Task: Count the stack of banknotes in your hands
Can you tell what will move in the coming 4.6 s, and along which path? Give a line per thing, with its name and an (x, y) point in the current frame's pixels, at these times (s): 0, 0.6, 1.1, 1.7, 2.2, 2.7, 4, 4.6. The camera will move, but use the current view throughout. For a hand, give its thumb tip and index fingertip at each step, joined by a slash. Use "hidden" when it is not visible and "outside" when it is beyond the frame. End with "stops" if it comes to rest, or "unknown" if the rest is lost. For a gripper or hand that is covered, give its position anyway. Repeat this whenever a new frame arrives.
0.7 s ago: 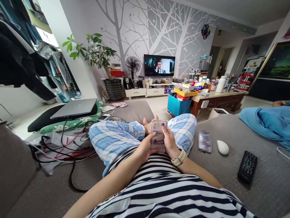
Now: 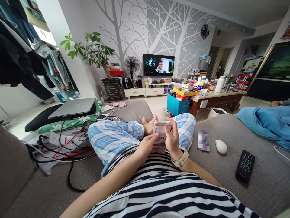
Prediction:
stack of purple banknotes: (161, 133) (162, 130) (154, 130) (154, 132) (152, 130) (152, 130) (154, 135) (155, 135)
left hand: (160, 133)/(163, 136) (160, 130)/(162, 133) (153, 132)/(155, 132) (152, 132)/(154, 132) (150, 132)/(153, 130) (151, 132)/(155, 131) stops
right hand: (167, 125)/(167, 120) (169, 122)/(170, 116) (161, 127)/(163, 130) (161, 128)/(163, 133) stops

